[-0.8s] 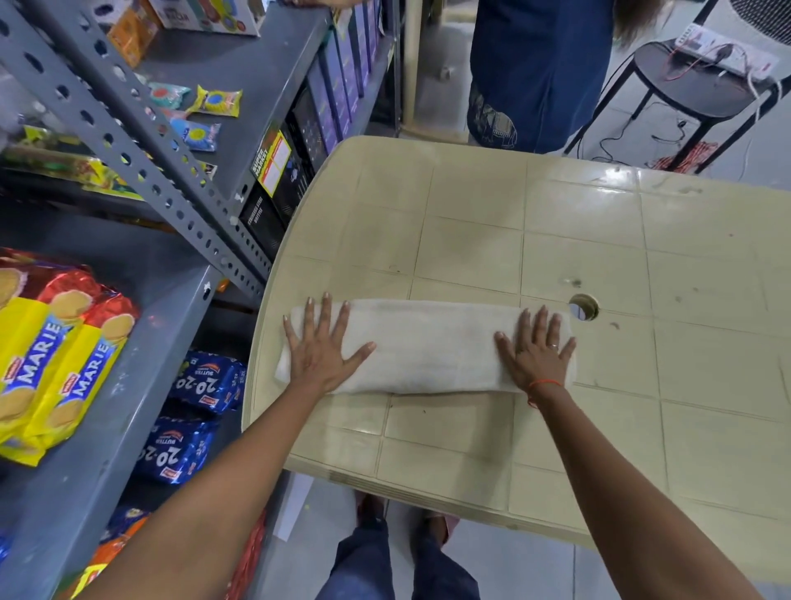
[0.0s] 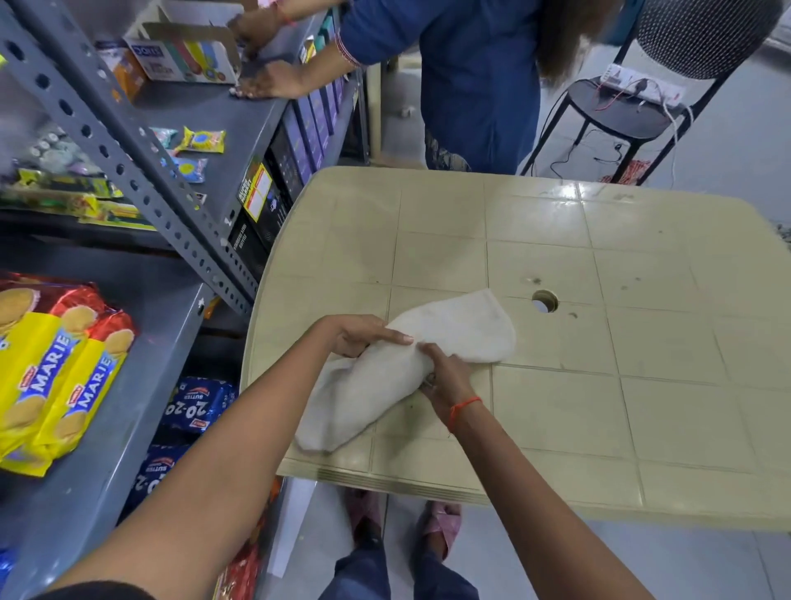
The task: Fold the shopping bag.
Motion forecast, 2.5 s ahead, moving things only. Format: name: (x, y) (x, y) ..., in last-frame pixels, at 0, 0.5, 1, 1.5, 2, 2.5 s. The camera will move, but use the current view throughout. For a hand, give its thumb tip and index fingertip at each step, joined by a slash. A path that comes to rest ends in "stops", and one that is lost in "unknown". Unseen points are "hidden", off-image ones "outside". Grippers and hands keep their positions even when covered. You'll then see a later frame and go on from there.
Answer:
white cloth shopping bag: (402, 361) (412, 240) (378, 361) (379, 354) (390, 360) (377, 364)
left hand: (416, 340)/(409, 349) (405, 219)/(409, 215) (371, 402)/(367, 397) (369, 351)/(362, 340) (376, 356)/(371, 350) (351, 354)/(337, 337)
right hand: (420, 341)/(418, 340) (430, 231)/(446, 242) (403, 416)/(410, 413) (396, 341)/(397, 345) (410, 322)/(414, 337) (391, 339)/(401, 308)

